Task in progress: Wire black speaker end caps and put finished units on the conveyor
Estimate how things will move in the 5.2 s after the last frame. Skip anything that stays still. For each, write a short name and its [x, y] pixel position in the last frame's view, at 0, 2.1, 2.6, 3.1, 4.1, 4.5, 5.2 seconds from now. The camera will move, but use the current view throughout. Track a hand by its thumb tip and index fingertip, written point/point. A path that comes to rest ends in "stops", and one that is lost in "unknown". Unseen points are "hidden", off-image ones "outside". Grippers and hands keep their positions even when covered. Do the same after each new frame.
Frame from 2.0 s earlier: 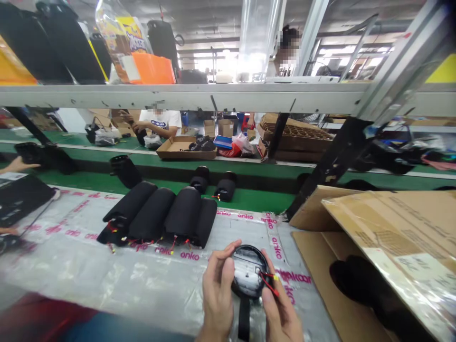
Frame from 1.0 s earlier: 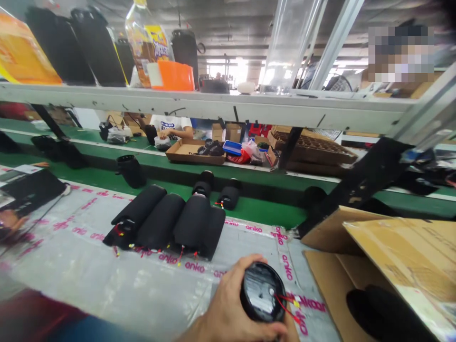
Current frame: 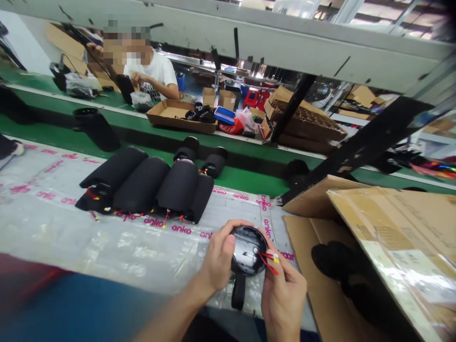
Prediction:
black cylindrical speaker with strap: [247, 252] [237, 147] stops
black cylindrical speaker with wires: [214, 161] [204, 160] [253, 174] [254, 245] [255, 237] [259, 239] [262, 246]
black cylindrical speaker with wires: [187, 151] [116, 263] [133, 252] [137, 244] stops
left hand: [236, 232]/[251, 229] [105, 276]/[128, 250] [128, 265]/[151, 257] [252, 269]/[229, 222] [246, 252]/[240, 217] [240, 262]/[244, 256] [259, 221]/[259, 227]
right hand: [265, 252]/[260, 237] [205, 167]/[195, 153] [237, 188]/[258, 160] [242, 270]/[261, 238] [254, 266]/[251, 263] [255, 266]/[251, 268] [286, 276]/[275, 269]

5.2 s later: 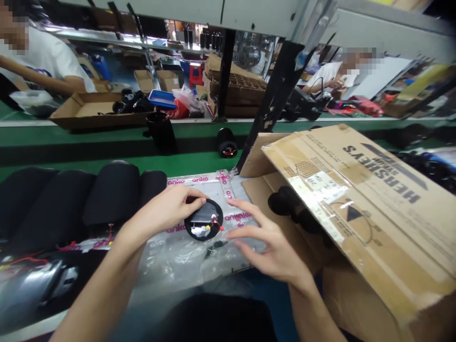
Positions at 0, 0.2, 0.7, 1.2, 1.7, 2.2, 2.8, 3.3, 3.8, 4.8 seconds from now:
black round end cap with strap: [280, 202] [279, 204] [254, 210] [235, 209] [244, 200] [239, 204] [235, 206] [230, 214] [197, 216] [199, 219]
left hand: [207, 198]/[211, 204] [200, 203]/[207, 208] [208, 231]/[204, 235] [221, 213]/[219, 213] [219, 210]/[220, 212] [220, 210]/[221, 213] [221, 210]/[226, 211] [218, 214]/[217, 212] [186, 208]/[199, 195] [189, 211]/[207, 200]
right hand: [236, 235]/[225, 233] [270, 211]/[273, 198] [248, 214]/[251, 198] [233, 213]/[238, 190] [257, 195]/[239, 180] [250, 218]/[240, 185] [241, 219]/[240, 186] [238, 238]/[234, 188] [184, 239]/[206, 190] [216, 221]/[217, 203]

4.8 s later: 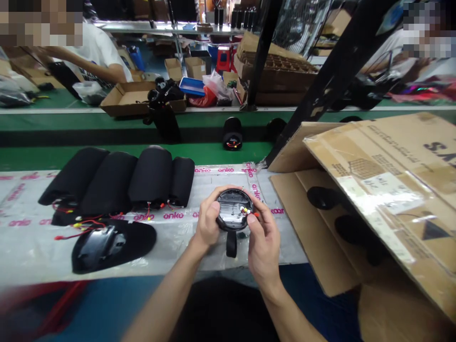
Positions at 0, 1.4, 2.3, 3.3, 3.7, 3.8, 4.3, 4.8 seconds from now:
black cylindrical speaker with wires: [233, 214] [258, 191] [198, 120] [182, 128] stops
black cylindrical speaker with wires: [232, 134] [224, 127] [205, 218] [222, 209] [221, 208] [222, 209] [221, 215] [220, 221]
black round end cap with strap: [233, 209] [265, 183] [197, 109] [185, 110] stops
left hand: [220, 199]/[237, 191] [232, 137]/[210, 126] [236, 241]/[203, 197] [222, 217]/[213, 192] [223, 217]/[214, 191] [222, 220]/[213, 193] [222, 217]/[214, 192] [220, 225]/[222, 219]
right hand: [247, 213]/[247, 195] [243, 206]/[255, 183] [194, 120]/[199, 119] [231, 215]/[236, 191] [231, 214]/[236, 191] [231, 215]/[236, 192] [241, 225]/[237, 223] [235, 225]/[231, 220]

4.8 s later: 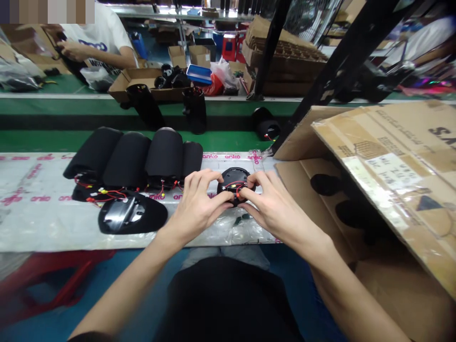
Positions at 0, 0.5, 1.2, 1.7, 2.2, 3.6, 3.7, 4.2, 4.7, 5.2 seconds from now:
black cylindrical speaker with wires: [235, 186] [235, 190] [235, 194] [236, 195] [236, 192] [237, 204] [237, 205] [238, 206] [234, 206] [228, 199]
left hand: [229, 201]/[231, 196] [232, 204]/[234, 199] [236, 182]/[241, 178] [233, 177]/[228, 178] [228, 164]/[231, 171] [232, 186]/[229, 194] [232, 185]/[227, 196] [240, 189]/[238, 193] [237, 184]/[232, 189] [230, 219]/[216, 183]
right hand: [243, 201]/[239, 198] [248, 202]/[245, 200] [263, 202]/[248, 196] [242, 180]/[244, 179] [244, 171]/[243, 175] [255, 186]/[256, 199] [255, 191]/[261, 210] [256, 192]/[259, 207] [246, 187]/[245, 197] [233, 233]/[252, 182]

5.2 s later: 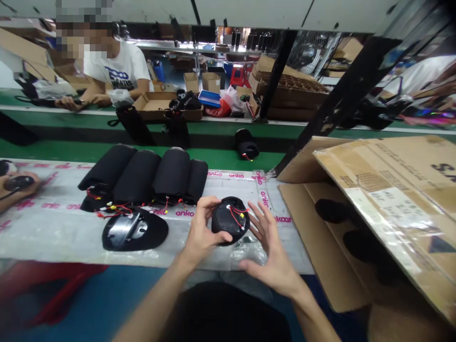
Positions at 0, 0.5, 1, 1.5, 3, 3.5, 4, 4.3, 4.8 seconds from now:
black cylindrical speaker with wires: [230, 220] [250, 209] [252, 212] [255, 212] [253, 210] [256, 211] stops
black round end cap with strap: [331, 210] [331, 210] [331, 210] [331, 210] [288, 212] [293, 206] [293, 207] [290, 206] [287, 208]
left hand: [232, 243]/[220, 202] [248, 228]/[247, 222] [257, 232]/[252, 230] [251, 231]/[253, 230] [263, 211]/[256, 211] [269, 201]/[269, 201] [269, 200]/[270, 202] stops
right hand: [234, 257]/[255, 204] [249, 232]/[266, 187] [264, 230]/[260, 229] [291, 226]/[288, 222] [280, 212]/[276, 207] [314, 205]/[294, 190] [305, 220]/[294, 189] [304, 218]/[289, 189] [295, 216]/[286, 188]

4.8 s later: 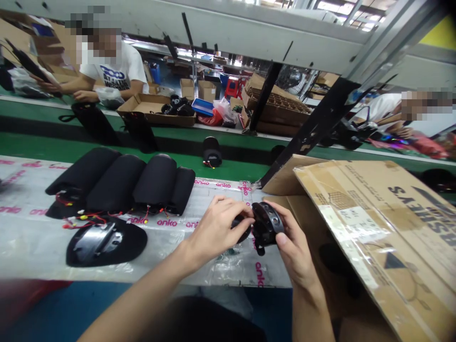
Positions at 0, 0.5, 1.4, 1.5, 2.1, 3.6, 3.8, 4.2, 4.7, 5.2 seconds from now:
black cylindrical speaker with wires: [241, 226] [234, 225] [235, 228] [236, 226] [233, 224] [230, 230] [228, 226] [237, 153] [209, 137] [209, 137]
black cylindrical speaker with wires: [212, 152] [212, 152] [212, 152] [212, 152] [212, 152] [212, 152] [212, 152] [191, 147] [175, 153] [227, 240]
black round end cap with strap: [267, 223] [263, 225] [236, 225] [236, 223] [236, 219] [231, 225] [228, 221] [242, 143] [210, 127] [209, 124]
left hand: [252, 218]/[251, 220] [250, 228]/[247, 222] [224, 214]/[231, 207] [224, 217]/[231, 206] [213, 217]/[217, 209] [216, 215]/[226, 184] [207, 146]/[199, 134] [207, 139]/[203, 134] [179, 172]/[191, 118] [219, 257]/[226, 214]
right hand: [274, 233]/[267, 204] [270, 235]/[260, 202] [241, 227]/[246, 212] [245, 224]/[250, 210] [243, 231]/[245, 217] [227, 248]/[233, 210] [226, 243]/[230, 208] [226, 163]/[237, 152] [207, 135]/[209, 133] [236, 275]/[225, 218]

